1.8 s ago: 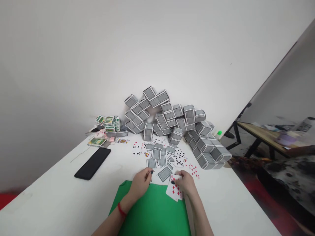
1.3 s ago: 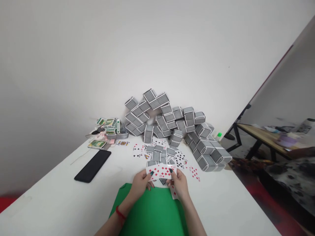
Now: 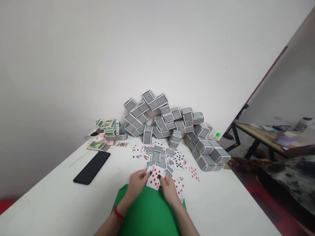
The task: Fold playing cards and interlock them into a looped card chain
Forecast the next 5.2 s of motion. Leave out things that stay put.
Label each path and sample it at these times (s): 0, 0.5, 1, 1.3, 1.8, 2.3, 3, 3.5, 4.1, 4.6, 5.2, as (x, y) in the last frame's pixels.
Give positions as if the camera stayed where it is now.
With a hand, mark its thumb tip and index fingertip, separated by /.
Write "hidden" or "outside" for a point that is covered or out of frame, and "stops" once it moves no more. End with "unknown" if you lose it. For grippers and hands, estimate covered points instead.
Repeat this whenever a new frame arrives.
ten of diamonds playing card: (156, 178) (157, 179) (157, 181) (155, 182) (154, 183) (153, 182) (154, 182) (155, 181) (155, 182) stops
red diamonds playing card: (149, 172) (150, 175) (151, 178) (149, 179) hidden hidden hidden hidden hidden hidden hidden
left hand: (151, 174)/(149, 180) (151, 174)/(151, 180) (153, 180)/(158, 181) (154, 181)/(155, 184) (150, 180)/(147, 186) (150, 177)/(147, 184) (148, 177)/(148, 183) (149, 177)/(150, 182) (151, 179)/(154, 181) (151, 178)/(153, 179) (152, 180)/(155, 176)
right hand: (159, 176)/(156, 178) (158, 177)/(156, 179) (158, 179)/(156, 180) (157, 180)/(157, 183) (155, 180)/(155, 183) (155, 179)/(154, 183) (154, 179)/(154, 184) (159, 179)/(159, 186) (158, 180)/(155, 179) (159, 177)/(156, 177) (162, 177)/(157, 176)

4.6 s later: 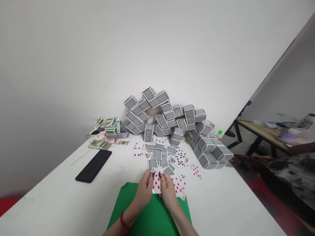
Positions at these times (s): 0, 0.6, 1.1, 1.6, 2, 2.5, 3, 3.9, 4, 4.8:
ten of diamonds playing card: (157, 181) (158, 182) (154, 186) (154, 188) (153, 190) (150, 186) (154, 180) (156, 179) (156, 179) (158, 173)
left hand: (152, 176)/(155, 177) (153, 178)/(156, 174) (149, 178)/(149, 180) (154, 177)/(154, 177) (156, 176)/(153, 182) (153, 173)/(147, 181) (155, 179)/(149, 181) (155, 176)/(157, 181) stops
right hand: (160, 175)/(157, 175) (163, 175)/(159, 174) (163, 175)/(158, 177) (159, 176)/(161, 186) (159, 180)/(159, 189) (156, 178)/(153, 183) (160, 176)/(156, 175) (160, 176)/(159, 180) (160, 175)/(159, 179) (159, 175)/(159, 182)

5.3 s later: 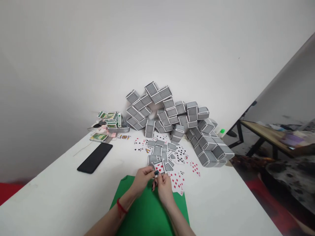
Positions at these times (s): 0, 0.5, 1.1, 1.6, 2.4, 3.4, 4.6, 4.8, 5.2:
left hand: (158, 172)/(156, 178) (155, 172)/(151, 177) (152, 169)/(151, 173) (149, 164)/(150, 168) (155, 171)/(159, 171) (155, 179)/(157, 163) (151, 178)/(156, 163) stops
right hand: (156, 171)/(156, 183) (152, 174)/(153, 182) (150, 177)/(149, 181) (157, 171)/(159, 165) (164, 167)/(162, 167) (162, 169)/(162, 170) (160, 171)/(163, 170) stops

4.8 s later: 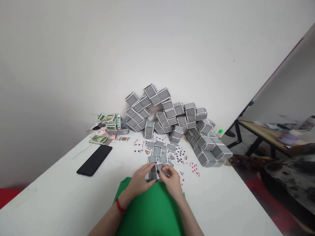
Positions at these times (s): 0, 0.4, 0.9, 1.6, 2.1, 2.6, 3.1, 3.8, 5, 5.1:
left hand: (153, 180)/(156, 165) (153, 181)/(157, 166) (152, 178)/(155, 164) (152, 181)/(157, 165) (154, 181)/(162, 168) (157, 174)/(162, 178) (158, 182)/(162, 176) (156, 181)/(159, 168) (154, 181)/(156, 164) (154, 180)/(156, 164)
right hand: (161, 173)/(164, 172) (159, 173)/(162, 173) (159, 173)/(162, 173) (159, 175)/(160, 177) (157, 174)/(155, 172) (156, 186)/(157, 169) (156, 182)/(161, 165) (160, 176)/(158, 165) (159, 173)/(158, 177) (159, 173)/(158, 178)

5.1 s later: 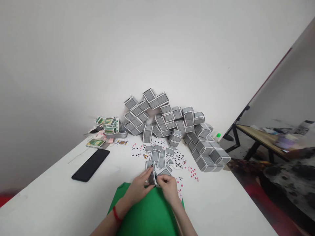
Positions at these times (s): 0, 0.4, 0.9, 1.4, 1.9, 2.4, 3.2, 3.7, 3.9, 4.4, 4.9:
ten of diamonds playing card: (153, 178) (152, 176) (153, 178) (152, 173) (153, 178) (152, 187) (151, 188) (148, 177) (164, 176) (163, 176) hidden
seven of diamonds playing card: (180, 189) (180, 189) (180, 189) (180, 189) (180, 189) (180, 189) (180, 189) (180, 189) (176, 190) (171, 193) (153, 172)
six of diamonds playing card: hidden hidden hidden hidden hidden hidden (172, 183) (172, 183) (172, 183) (172, 183) (168, 171)
left hand: (152, 186)/(154, 169) (150, 184)/(154, 166) (151, 174)/(152, 171) (152, 176)/(150, 175) (152, 181)/(155, 180) (150, 175)/(149, 182) (150, 175)/(149, 189) (142, 167)/(146, 175) (141, 166)/(144, 166) (148, 172)/(150, 174) (150, 173)/(149, 179)
right hand: (158, 178)/(156, 184) (158, 176)/(154, 176) (156, 177)/(155, 177) (160, 175)/(159, 174) (162, 176)/(160, 177) (155, 180)/(155, 183) (155, 182)/(152, 194) (151, 178)/(150, 178) (162, 175)/(166, 167) (172, 184)/(175, 180) (170, 171)/(172, 174)

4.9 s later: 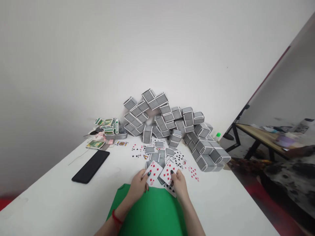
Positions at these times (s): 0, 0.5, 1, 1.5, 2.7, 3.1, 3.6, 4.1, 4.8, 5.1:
seven of diamonds playing card: (153, 173) (150, 184) (153, 181) (151, 179) (146, 176) (147, 176) (147, 178) (149, 177) stops
six of diamonds playing card: (168, 172) (157, 178) (156, 176) (157, 180) (153, 175) (154, 177) (155, 179) stops
left hand: (150, 174)/(150, 180) (153, 179)/(153, 171) (155, 181)/(154, 177) (152, 178)/(151, 187) (151, 175)/(152, 177) (152, 175)/(153, 178) (150, 174)/(152, 179) (151, 174)/(156, 179) (151, 175)/(156, 182) (152, 176)/(157, 181)
right hand: (170, 171)/(172, 174) (165, 172)/(164, 183) (158, 178)/(159, 178) (160, 176)/(160, 173) (157, 177)/(156, 180) (158, 177)/(155, 179) (158, 178)/(157, 179) stops

